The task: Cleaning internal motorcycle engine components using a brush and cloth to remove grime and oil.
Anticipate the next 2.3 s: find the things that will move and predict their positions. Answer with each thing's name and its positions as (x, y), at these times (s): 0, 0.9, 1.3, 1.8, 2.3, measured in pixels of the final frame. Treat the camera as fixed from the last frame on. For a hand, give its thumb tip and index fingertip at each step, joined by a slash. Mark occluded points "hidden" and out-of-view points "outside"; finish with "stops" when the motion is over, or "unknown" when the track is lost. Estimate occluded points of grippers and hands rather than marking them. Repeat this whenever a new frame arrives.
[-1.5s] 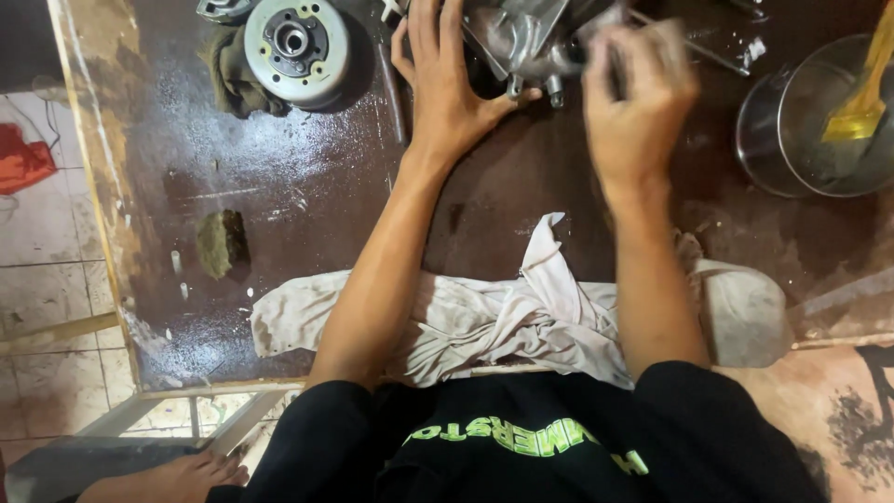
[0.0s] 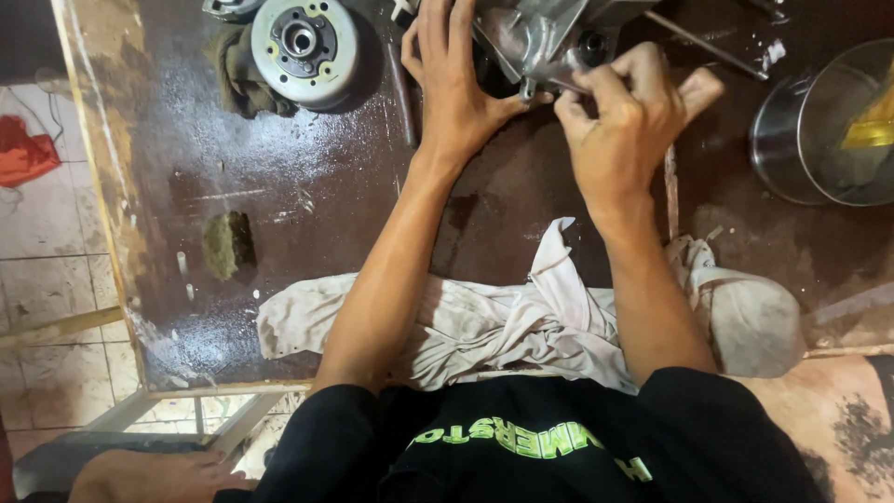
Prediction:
small folded piece of sandpaper: (570, 87) (568, 91) (568, 83) (571, 89) (592, 82)
right hand: (579, 93)/(584, 86) (568, 99)/(579, 95) (569, 94)/(579, 92) (571, 95)/(580, 91) (610, 88)/(617, 79)

